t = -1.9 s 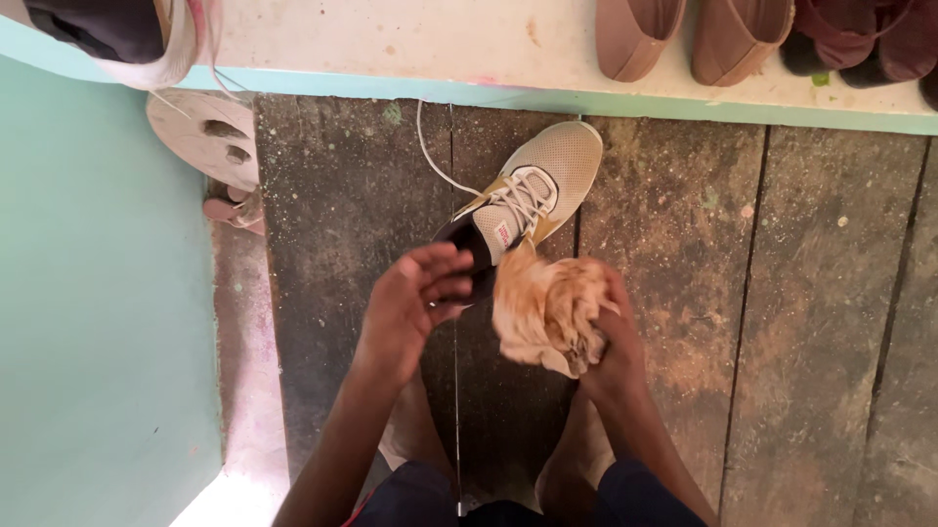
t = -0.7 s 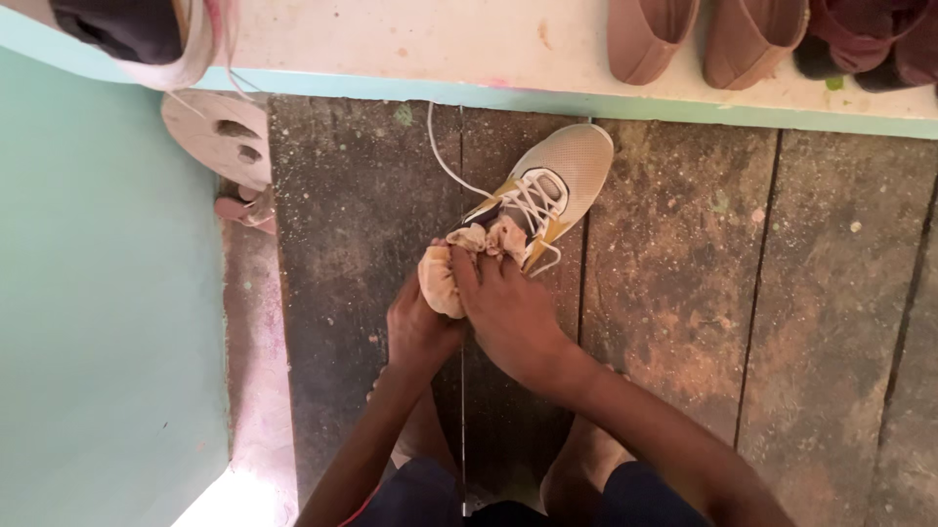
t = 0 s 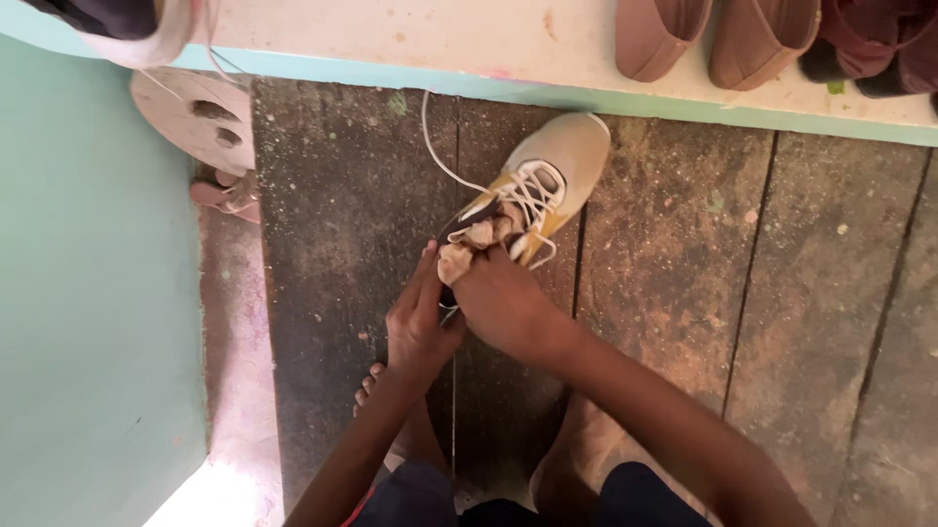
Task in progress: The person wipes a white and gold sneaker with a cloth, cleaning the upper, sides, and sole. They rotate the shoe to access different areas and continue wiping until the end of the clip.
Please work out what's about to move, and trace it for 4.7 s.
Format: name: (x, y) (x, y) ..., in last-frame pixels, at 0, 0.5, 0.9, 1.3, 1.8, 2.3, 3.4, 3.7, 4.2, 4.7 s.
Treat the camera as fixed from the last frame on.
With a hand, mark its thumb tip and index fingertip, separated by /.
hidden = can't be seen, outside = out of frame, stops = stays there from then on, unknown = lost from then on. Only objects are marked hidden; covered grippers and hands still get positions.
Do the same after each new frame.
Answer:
white and gold sneaker: (525, 205) (524, 208) (532, 213) (533, 207) (532, 214) (538, 200) (543, 209) (540, 200) (516, 230) (505, 231)
stained peach cloth: (472, 246) (459, 248) (465, 243) (464, 244) (462, 244) (463, 235) (685, 242) (687, 242) (670, 246) (612, 250)
left hand: (463, 303)/(442, 252) (478, 302)/(440, 246) (462, 289)/(443, 241) (464, 291)/(445, 240) (472, 290)/(427, 236) (469, 290)/(435, 243) (501, 236)/(507, 227) (471, 214)/(486, 200) (457, 216)/(460, 222) (414, 239)/(411, 218)
right hand: (470, 302)/(462, 284) (465, 272)/(472, 269) (479, 273)/(484, 261) (476, 275)/(480, 265) (466, 268)/(478, 247) (507, 259)/(509, 242) (606, 287)/(647, 230) (608, 289)/(648, 229) (663, 264)/(676, 245) (556, 296)/(566, 269)

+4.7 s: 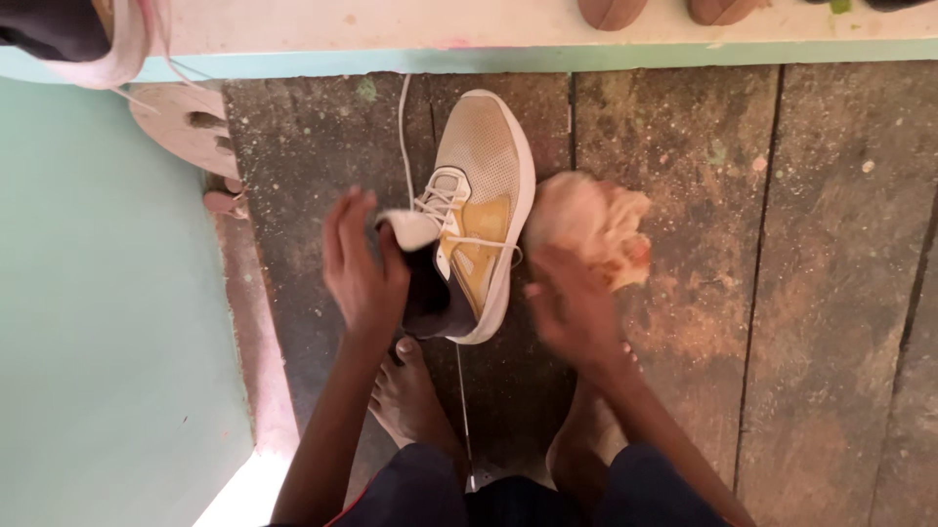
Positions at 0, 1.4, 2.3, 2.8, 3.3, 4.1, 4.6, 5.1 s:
white and gold sneaker: (469, 220) (449, 251) (475, 278) (466, 263) (464, 274) (450, 280) stops
stained peach cloth: (592, 228) (608, 244) (488, 233) (543, 245) (498, 255) (466, 283) (471, 214) (492, 314)
left hand: (377, 235)/(368, 215) (435, 325)/(432, 300) (491, 357)/(473, 338) (477, 347)/(459, 327) (479, 356)/(464, 333) (379, 348)/(381, 331) (392, 337)/(397, 317) (386, 334)/(376, 326)
right hand: (537, 282)/(544, 252) (625, 267)/(640, 229) (534, 228)/(511, 201) (547, 227)/(549, 216) (516, 272)/(502, 239) (479, 311)/(465, 279) (482, 220)/(465, 186) (531, 347)/(471, 318)

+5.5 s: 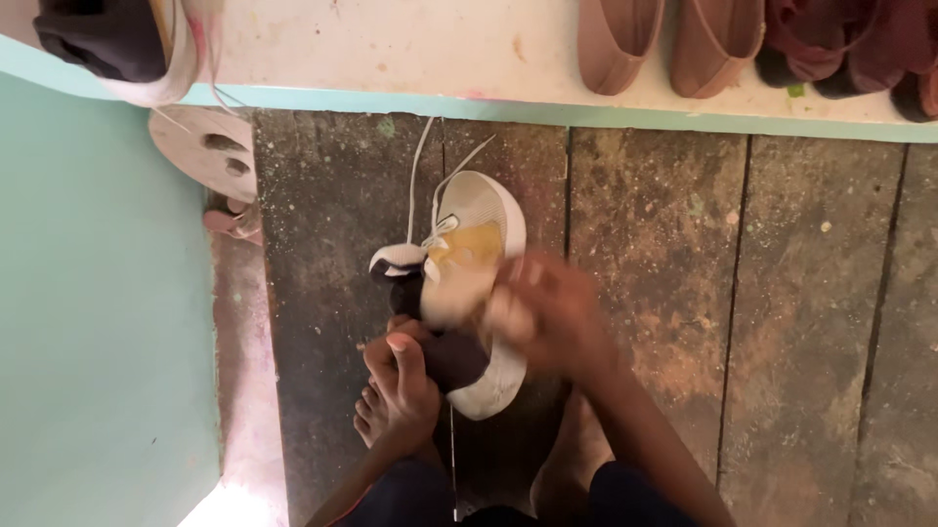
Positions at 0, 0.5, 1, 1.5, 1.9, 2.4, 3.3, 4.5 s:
white and gold sneaker: (460, 293) (463, 291) (476, 273) (417, 263) (420, 264) (415, 272) (443, 242) (437, 230)
stained peach cloth: (472, 299) (467, 400) (687, 309) (538, 286) (591, 282) (454, 228) (568, 322) (528, 270)
left hand: (400, 361)/(384, 351) (420, 358)/(398, 339) (465, 342)/(465, 292) (511, 284)/(499, 250) (518, 295)/(490, 273) (505, 315)/(494, 305) (501, 284)/(484, 267) (491, 280)/(464, 263)
right hand: (483, 317)/(492, 293) (456, 455)/(429, 432) (740, 328)/(729, 278) (551, 281)/(544, 258) (599, 310)/(615, 262) (489, 251)/(458, 221) (562, 337)/(592, 306) (500, 255)/(526, 235)

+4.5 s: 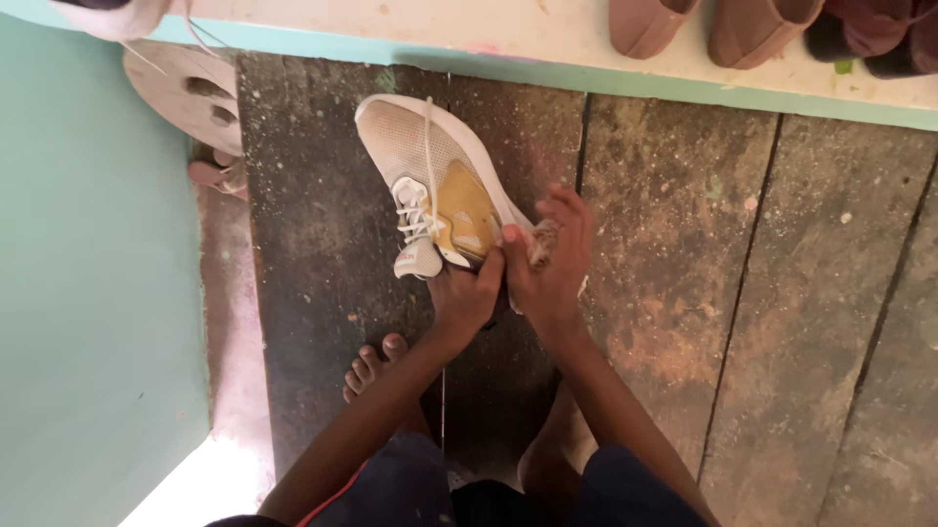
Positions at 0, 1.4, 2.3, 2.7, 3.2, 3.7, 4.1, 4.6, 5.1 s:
white and gold sneaker: (444, 199) (445, 206) (456, 214) (456, 197) (466, 233) (472, 225) (503, 274) (454, 229) (478, 255)
stained peach cloth: (542, 249) (542, 286) (587, 315) (581, 304) (617, 290) (534, 341) (638, 251) (617, 260) (529, 214)
left hand: (499, 255)/(472, 236) (485, 267)/(474, 242) (468, 238)/(478, 240) (550, 317)/(489, 227) (553, 285)/(498, 220) (544, 264)/(475, 203) (455, 239)/(470, 227) (450, 228)/(413, 146) (473, 246)/(433, 155)
right hand: (512, 231)/(542, 211) (506, 290)/(506, 259) (583, 313)/(588, 313) (585, 336)/(593, 297) (636, 271)/(616, 264) (526, 372)/(518, 341) (626, 278)/(648, 247) (603, 334)/(603, 282) (542, 238)/(526, 218)

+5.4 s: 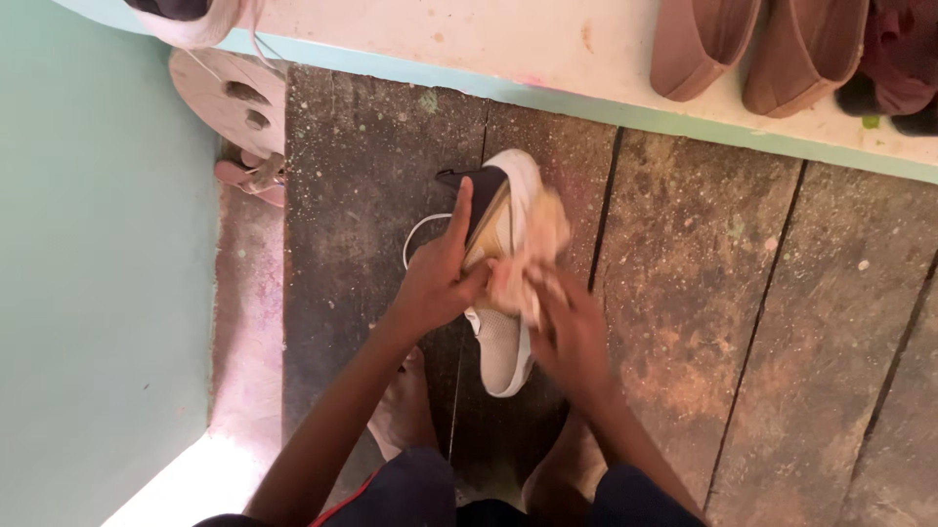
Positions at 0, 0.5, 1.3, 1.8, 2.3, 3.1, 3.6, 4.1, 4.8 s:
white and gold sneaker: (495, 266) (522, 290) (495, 272) (503, 277) (515, 283) (516, 281) (501, 280) (482, 275) (484, 281)
stained peach cloth: (531, 256) (541, 174) (620, 245) (617, 260) (617, 260) (617, 260) (613, 252) (641, 264) (602, 267)
left hand: (491, 265)/(455, 176) (523, 276)/(497, 186) (493, 283)/(483, 276) (280, 260)/(308, 268) (474, 319)/(456, 277) (463, 308)/(444, 288) (485, 279)/(463, 245) (459, 272)/(441, 244) (459, 279)/(439, 251)
right hand: (543, 315)/(524, 267) (559, 178)/(539, 146) (650, 282)/(699, 267) (514, 351)/(540, 333) (532, 348)/(557, 333) (535, 348)/(558, 334) (621, 288)/(654, 264) (715, 294)/(742, 263) (628, 318)/(654, 276)

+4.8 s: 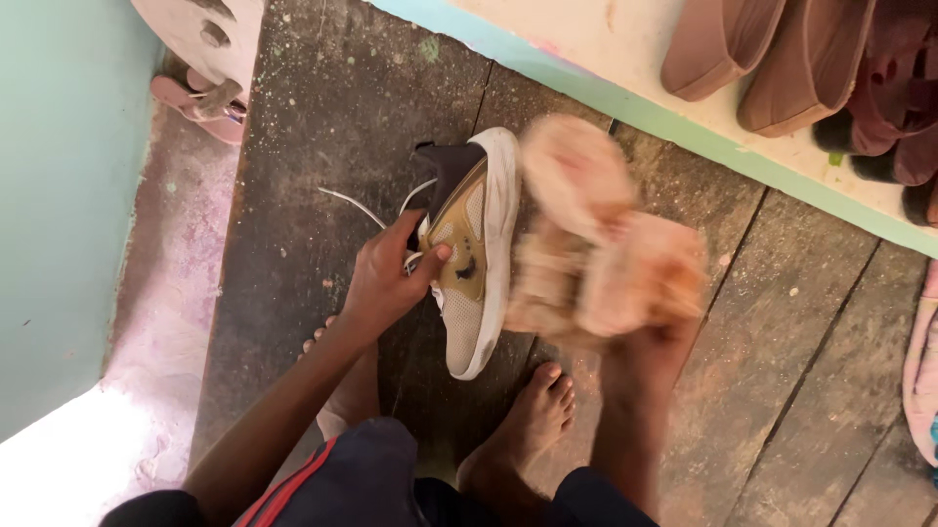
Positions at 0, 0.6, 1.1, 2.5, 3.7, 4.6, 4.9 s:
white and gold sneaker: (472, 252) (482, 274) (489, 268) (510, 286) (521, 295) (531, 299) (521, 299)
stained peach cloth: (604, 249) (485, 192) (521, 239) (538, 174) (558, 192) (641, 233) (588, 236)
left hand: (448, 246)/(428, 215) (460, 253)/(438, 230) (475, 257)/(467, 225) (513, 291)/(485, 230) (520, 298)/(503, 242) (532, 299)/(505, 243) (523, 298)/(504, 244)
right hand: (618, 301)/(647, 264) (493, 225)/(478, 179) (498, 305)/(518, 254) (582, 233)/(606, 174) (580, 177)/(569, 172) (636, 249)/(648, 229) (558, 303)/(578, 244)

